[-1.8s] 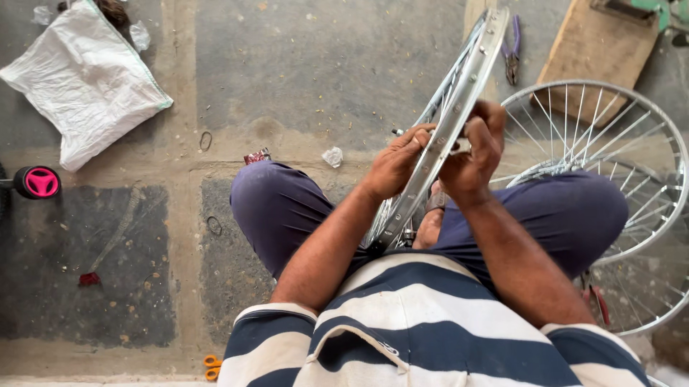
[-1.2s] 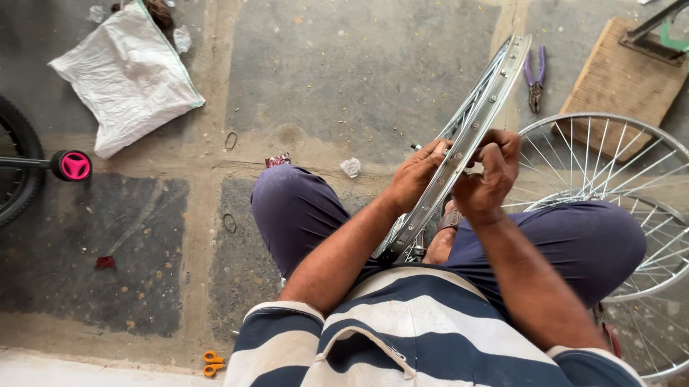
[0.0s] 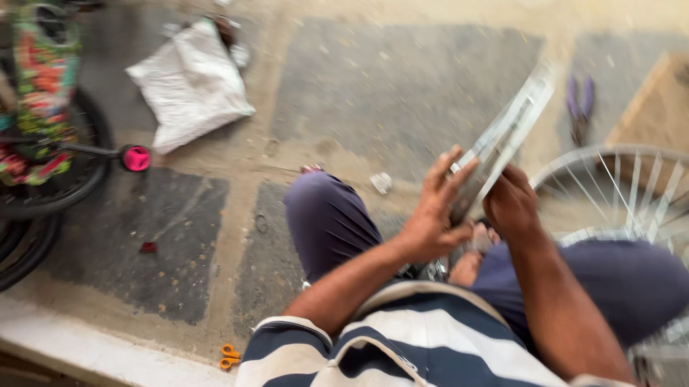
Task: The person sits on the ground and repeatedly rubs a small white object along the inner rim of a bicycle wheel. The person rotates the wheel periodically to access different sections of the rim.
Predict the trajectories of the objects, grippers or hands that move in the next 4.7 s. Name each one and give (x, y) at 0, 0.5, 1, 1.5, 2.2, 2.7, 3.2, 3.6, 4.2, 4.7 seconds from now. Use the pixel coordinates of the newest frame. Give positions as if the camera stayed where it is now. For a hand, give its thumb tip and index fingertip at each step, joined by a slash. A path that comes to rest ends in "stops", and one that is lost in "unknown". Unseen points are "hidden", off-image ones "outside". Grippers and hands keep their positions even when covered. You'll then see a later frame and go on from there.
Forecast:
silver spoked bicycle wheel: (490, 167) (488, 160) (492, 165) (497, 171) (490, 183) (490, 184) (493, 175) (508, 175) (499, 171) (498, 164)
small whitish spoke key: hidden hidden hidden hidden hidden hidden (515, 180) (517, 197) (512, 197) (516, 183)
left hand: (467, 227)/(476, 162) (473, 222)/(480, 155) (473, 233)/(482, 159) (476, 236)/(487, 159) (492, 168)/(508, 174) (485, 176)/(503, 180) (485, 170)/(504, 181) (485, 179)/(505, 180) (474, 143)/(481, 134) (483, 208)/(495, 139)
right hand: (489, 184)/(482, 171) (488, 168)/(483, 159) (510, 187)/(510, 167) (504, 186)/(499, 165) (499, 197)/(499, 160) (498, 198)/(497, 161) (501, 199)/(513, 161) (494, 176)/(518, 185) (487, 193)/(489, 178) (509, 182)/(511, 168)

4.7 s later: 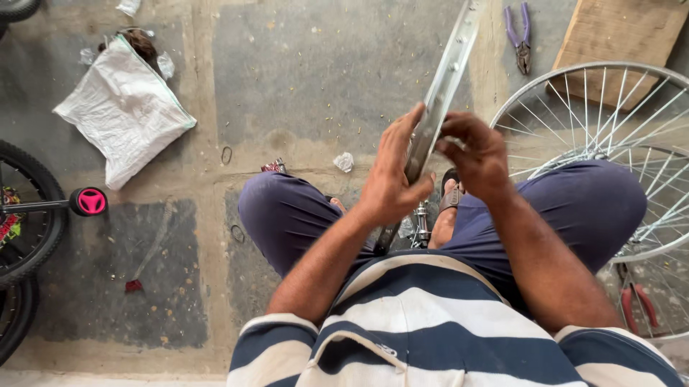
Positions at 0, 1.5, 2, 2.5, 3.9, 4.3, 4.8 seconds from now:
silver spoked bicycle wheel: (428, 129) (435, 149) (433, 151) (435, 145) (438, 137) (440, 133) (444, 130)
small whitish spoke key: (453, 143) (472, 137) hidden hidden (460, 147) stops
left hand: (424, 179)/(415, 105) (426, 135)/(432, 109) (439, 123)/(457, 121) (430, 130)/(452, 118) (427, 134)/(448, 134) (420, 138)/(440, 129) (421, 134)/(441, 133)
right hand: (447, 143)/(446, 128) (447, 134)/(458, 114) (444, 155)/(438, 120) (434, 142)/(441, 107) (440, 162)/(435, 122) (419, 135)/(443, 133) (425, 154)/(431, 119)

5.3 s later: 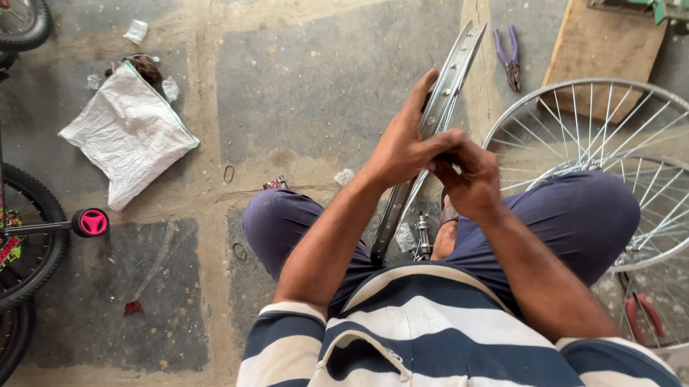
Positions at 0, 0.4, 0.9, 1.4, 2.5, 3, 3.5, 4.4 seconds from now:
silver spoked bicycle wheel: (428, 140) (430, 147) (433, 137) (436, 138) (420, 178) (411, 187) (425, 184) (433, 131)
left hand: (459, 134)/(430, 71) (436, 182)/(416, 120) (429, 198)/(403, 132) (435, 204)/(411, 139) (442, 204)/(412, 155) (429, 213)/(412, 168) (438, 210)/(416, 159) (438, 212)/(409, 148)
right hand: (436, 162)/(432, 151) (446, 140)/(446, 126) (452, 128)/(434, 128) (434, 154)/(436, 141) unknown

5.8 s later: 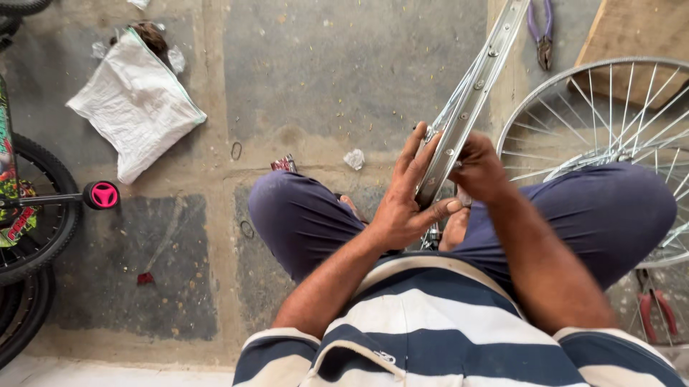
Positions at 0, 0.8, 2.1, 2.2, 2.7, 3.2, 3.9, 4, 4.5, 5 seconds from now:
silver spoked bicycle wheel: (458, 120) (439, 121) (432, 124) (441, 125) (435, 145) (460, 134) (463, 146) (466, 143) (457, 145) (450, 136)
small whitish spoke key: hidden (447, 140) (460, 120) (465, 107) (464, 150) (490, 134) (462, 137) (465, 140) (473, 139) (481, 137)
left hand: (461, 205)/(436, 134) (443, 197)/(420, 128) (442, 156)/(418, 75) (438, 174)/(423, 95) (413, 141)/(435, 126) (450, 120)/(469, 111) (458, 136)/(480, 122) (462, 135)/(484, 122) (464, 134)/(482, 130) (439, 126)/(459, 111)
right hand: (433, 163)/(430, 143) (450, 145)/(449, 127) (464, 130)/(466, 117) (463, 126)/(466, 111) (439, 144)/(442, 121) (453, 122)/(474, 110) (470, 148)/(472, 122) (473, 152)/(476, 123) (464, 169)/(462, 133) (443, 145)/(456, 114)

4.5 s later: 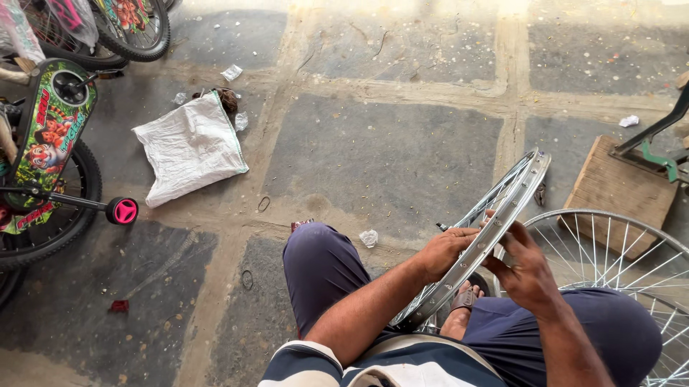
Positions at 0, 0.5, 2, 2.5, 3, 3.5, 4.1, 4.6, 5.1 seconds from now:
silver spoked bicycle wheel: (474, 242) (471, 233) (475, 226) (474, 231) (469, 256) (454, 252) (478, 228) (466, 231) (473, 219)
small whitish spoke key: (492, 235) (499, 236) (497, 236) (495, 243) (503, 246) (499, 244) (494, 242) hidden hidden
left hand: (478, 237)/(492, 240) (461, 225)/(476, 220) (462, 219)/(480, 220) (467, 230)/(484, 237) (458, 242)/(473, 236) (452, 236)/(467, 232) (459, 224)/(468, 223) (492, 239)/(483, 179) (473, 260)/(466, 200)
right hand: (481, 258)/(484, 229) (467, 234)/(482, 214) (460, 220)/(482, 214) (472, 252)/(475, 220) (483, 253)/(491, 230) (478, 260)/(481, 237) (473, 228)/(490, 221) (480, 246)/(478, 234) (488, 219)/(474, 207)

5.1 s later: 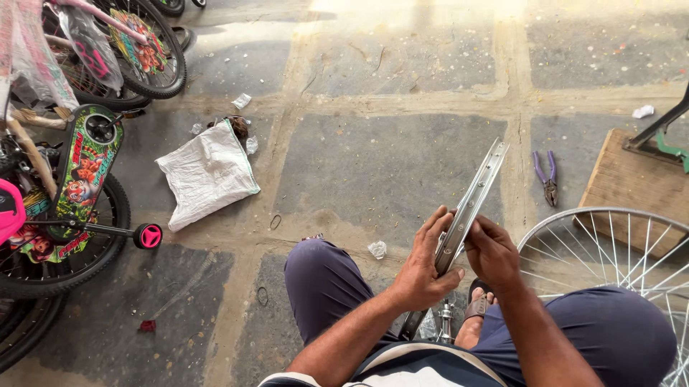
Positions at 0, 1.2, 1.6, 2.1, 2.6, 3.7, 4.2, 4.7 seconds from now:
silver spoked bicycle wheel: (458, 231) (454, 229) (462, 235) (456, 238) (452, 246) (451, 244) (442, 240) (448, 238)
left hand: (458, 274)/(445, 214) (450, 285)/(430, 223) (476, 358)/(479, 349) (454, 247)/(461, 238) (443, 249)/(464, 251) (438, 250)/(460, 253) (455, 242)/(444, 197) (445, 288)/(438, 225)
right hand: (475, 229)/(461, 218) (452, 254)/(442, 238) (450, 255)/(465, 249) (451, 242)/(462, 242) (445, 257)/(453, 237) (447, 267)/(448, 242) (440, 261)/(449, 240) (462, 246)/(458, 227)

